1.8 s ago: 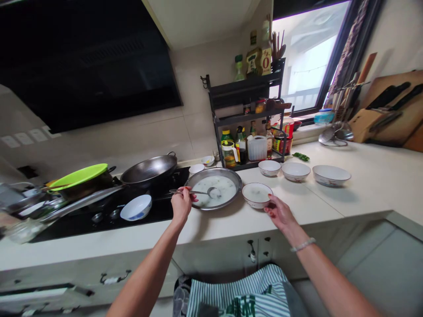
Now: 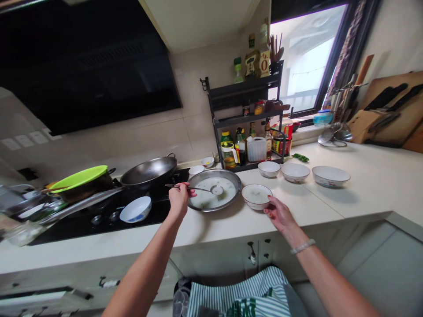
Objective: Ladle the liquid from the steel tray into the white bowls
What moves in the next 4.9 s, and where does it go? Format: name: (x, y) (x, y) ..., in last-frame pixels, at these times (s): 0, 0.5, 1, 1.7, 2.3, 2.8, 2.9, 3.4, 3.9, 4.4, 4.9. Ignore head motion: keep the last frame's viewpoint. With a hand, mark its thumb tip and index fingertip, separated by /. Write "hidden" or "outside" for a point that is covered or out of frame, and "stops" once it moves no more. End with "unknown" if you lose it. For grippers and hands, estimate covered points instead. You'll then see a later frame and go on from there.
long-handled steel ladle: (198, 188) (208, 181) (236, 184) (215, 182) (201, 196) (195, 195) (194, 195) (188, 194) (186, 194) (189, 192) (194, 192)
left hand: (185, 184)/(189, 184) (194, 177)/(199, 177) (227, 178)/(230, 181) (199, 179)/(203, 180) (192, 191)/(196, 193) (182, 190)/(186, 191) (182, 190)/(186, 191) (179, 190)/(183, 190) (172, 190)/(177, 190) (175, 188)/(179, 187) (182, 186)/(185, 186)

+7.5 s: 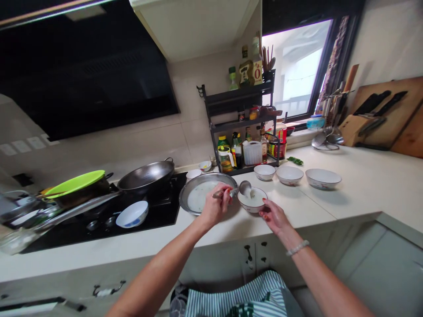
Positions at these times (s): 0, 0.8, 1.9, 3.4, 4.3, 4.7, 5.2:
long-handled steel ladle: (235, 190) (184, 199) (181, 204) (215, 193) (219, 203) (218, 203) (225, 201)
small white bowl with a red rim: (252, 200) (251, 193) (248, 182) (240, 179) stops
white bowl with a blue pattern: (132, 215) (132, 215) (132, 215) (132, 215) (134, 215) (139, 219) (167, 229)
left hand: (230, 191)/(233, 192) (172, 198)/(176, 198) (166, 203)/(170, 203) (215, 199)/(220, 199) (132, 218)/(131, 218) (137, 226)/(136, 219) (160, 235)/(161, 227)
right hand: (262, 200)/(263, 201) (258, 194)/(262, 195) (251, 182)/(257, 180) (213, 199)/(209, 186) (224, 203)/(220, 205) (224, 204)/(219, 205) (229, 197)/(228, 199)

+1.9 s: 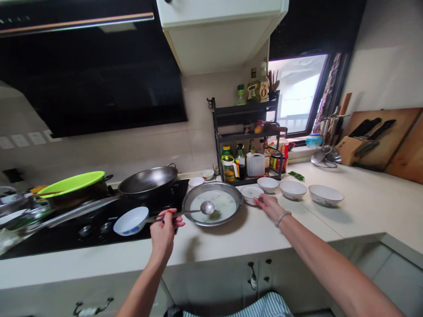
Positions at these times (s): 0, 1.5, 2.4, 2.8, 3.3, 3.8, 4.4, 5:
long-handled steel ladle: (186, 212) (222, 203) (226, 214) (225, 214) (231, 212) (232, 211) (230, 206) (229, 202)
white bowl with a blue pattern: (132, 222) (132, 222) (132, 222) (137, 226) (169, 239) (179, 244) (181, 240) (173, 236)
left hand: (171, 210)/(175, 211) (222, 210)/(227, 210) (130, 225)/(128, 225) (134, 234)/(133, 226) (161, 245)/(162, 237) (171, 249)/(171, 242) (171, 243)/(174, 238) (166, 241)/(165, 239)
right hand: (255, 194)/(261, 192) (221, 209)/(217, 196) (232, 214)/(227, 216) (232, 215)/(226, 216) (236, 208)/(235, 210) (241, 203)/(242, 207) (240, 197)/(242, 201) (238, 193)/(240, 198)

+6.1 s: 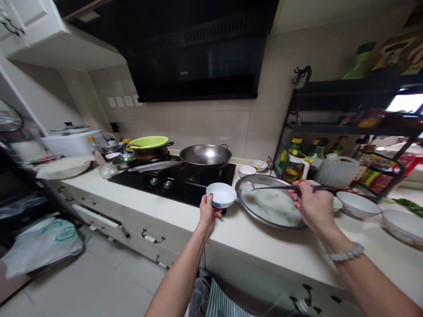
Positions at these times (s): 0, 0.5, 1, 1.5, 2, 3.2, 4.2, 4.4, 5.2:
long-handled steel ladle: (281, 187) (254, 189) (282, 192) (291, 210) (299, 202) (286, 187) (253, 198) (276, 194) (297, 208)
right hand: (295, 180)/(295, 184) (265, 189)/(262, 189) (297, 194)/(293, 194) (304, 207)/(302, 208) (315, 197)/(313, 201) (304, 179)/(305, 184) (268, 203)/(263, 201) (294, 192)/(291, 194) (316, 202)/(314, 207)

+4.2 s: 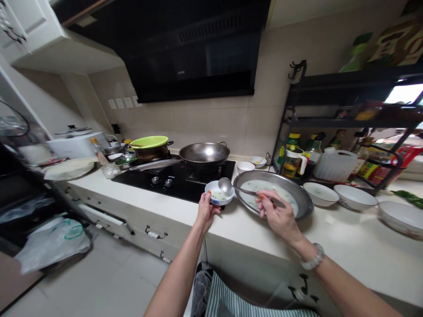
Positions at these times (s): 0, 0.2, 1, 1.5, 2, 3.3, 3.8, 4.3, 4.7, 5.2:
long-handled steel ladle: (249, 192) (271, 188) (292, 201) (295, 200) (302, 203) (301, 202) (302, 199) (292, 190) (287, 189) (282, 187)
right hand: (263, 196)/(259, 194) (288, 185)/(286, 188) (310, 195)/(309, 199) (310, 196)/(309, 200) (315, 200)/(314, 202) (318, 197)/(317, 202) (321, 193)/(320, 197) (311, 184)/(310, 188) (305, 180)/(306, 186) (300, 179)/(301, 184)

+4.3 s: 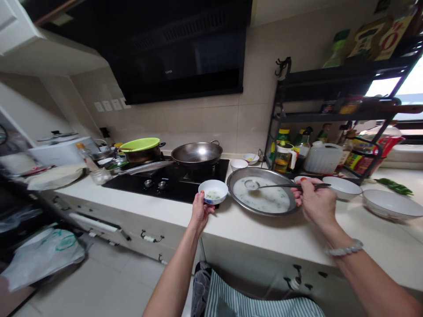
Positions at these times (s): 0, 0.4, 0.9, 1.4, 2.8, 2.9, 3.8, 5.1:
long-handled steel ladle: (282, 185) (277, 184) (273, 182) (246, 176) (272, 194) (274, 194) (284, 194) (284, 194)
right hand: (299, 178)/(298, 182) (293, 175)/(295, 180) (289, 173)/(289, 179) (259, 167)/(258, 172) (284, 188)/(283, 191) (289, 186)/(288, 190) (299, 187)/(299, 191) (304, 188)/(301, 192)

